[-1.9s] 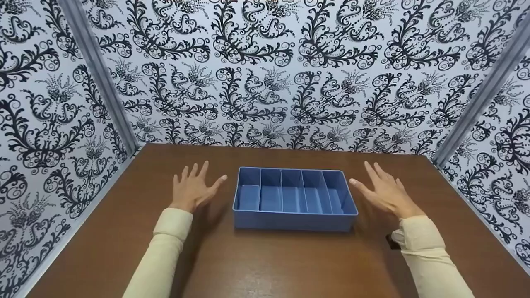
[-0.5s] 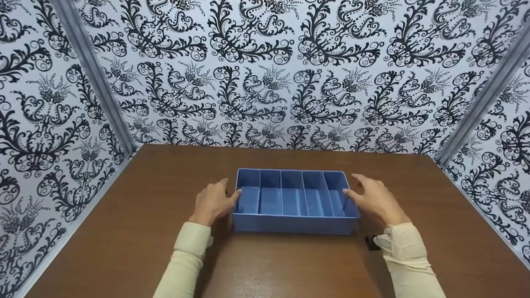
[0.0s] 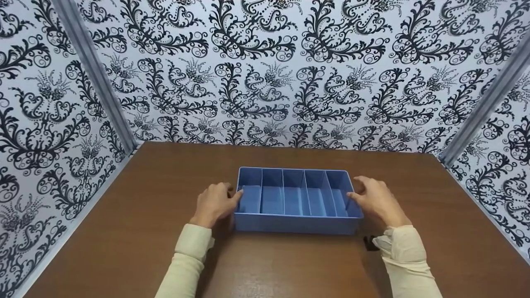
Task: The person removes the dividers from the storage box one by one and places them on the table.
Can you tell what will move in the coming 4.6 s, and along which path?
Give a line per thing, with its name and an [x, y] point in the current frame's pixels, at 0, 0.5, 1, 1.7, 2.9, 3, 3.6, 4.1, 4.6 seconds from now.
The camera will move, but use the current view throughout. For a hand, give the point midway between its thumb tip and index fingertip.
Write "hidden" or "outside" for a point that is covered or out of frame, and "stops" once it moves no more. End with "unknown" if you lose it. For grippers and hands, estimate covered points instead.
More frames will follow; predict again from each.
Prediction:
blue plastic divider: [330, 195] [330, 195] [330, 195] [330, 195] [330, 195] [330, 195] [311, 191] stops
left hand: [240, 194] [241, 196] [238, 196] [227, 197] stops
right hand: [353, 188] [354, 196] [351, 197] [340, 194] [320, 191] stops

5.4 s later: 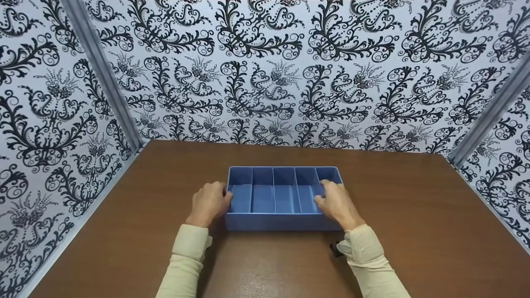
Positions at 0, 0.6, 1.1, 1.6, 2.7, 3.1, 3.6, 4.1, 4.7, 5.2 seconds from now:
blue plastic divider: [319, 191] [320, 190] [321, 188] [322, 187] [322, 186] [322, 185] [322, 185] [322, 185] [322, 185] [326, 182]
right hand: [322, 191] [321, 189] [323, 187] [323, 186] [324, 183] [324, 182] [326, 181] [325, 181] [326, 178] [331, 174]

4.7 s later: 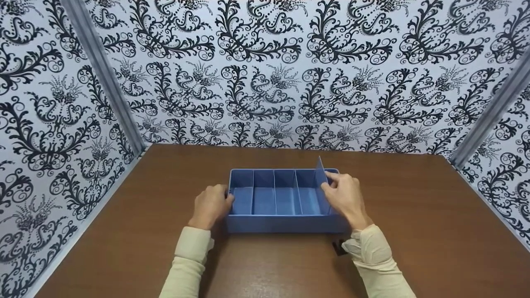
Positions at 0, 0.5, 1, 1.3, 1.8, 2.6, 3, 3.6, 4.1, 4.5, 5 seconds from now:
blue plastic divider: [322, 186] [327, 184] [332, 180] [339, 179] [356, 177] [368, 178] [368, 180] [367, 187] [367, 189] [367, 192] [366, 194]
right hand: [326, 180] [331, 176] [338, 172] [346, 171] [363, 171] [377, 172] [378, 176] [376, 183] [376, 185] [376, 189] [378, 193]

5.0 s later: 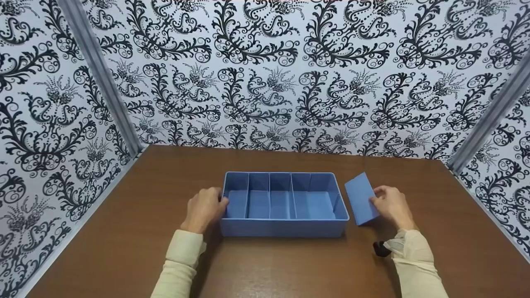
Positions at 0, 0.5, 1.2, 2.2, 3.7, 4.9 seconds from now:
right hand: [374, 198] [374, 203] [374, 210] [375, 212] [313, 188] [294, 199]

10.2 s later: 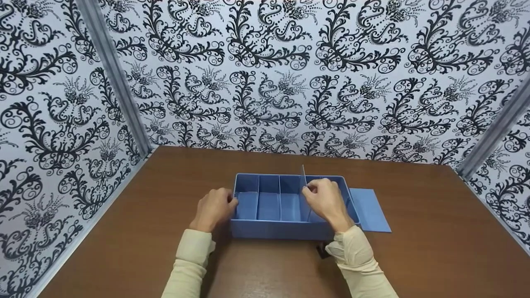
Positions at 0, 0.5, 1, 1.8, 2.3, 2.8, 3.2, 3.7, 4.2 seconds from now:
blue plastic divider: [306, 193] [306, 193] [308, 191] [311, 190] [313, 189] [317, 186] [317, 184] [332, 182] [361, 181]
right hand: [307, 194] [308, 192] [309, 190] [314, 183] [317, 182] [322, 180] [324, 178] [339, 177] [371, 177]

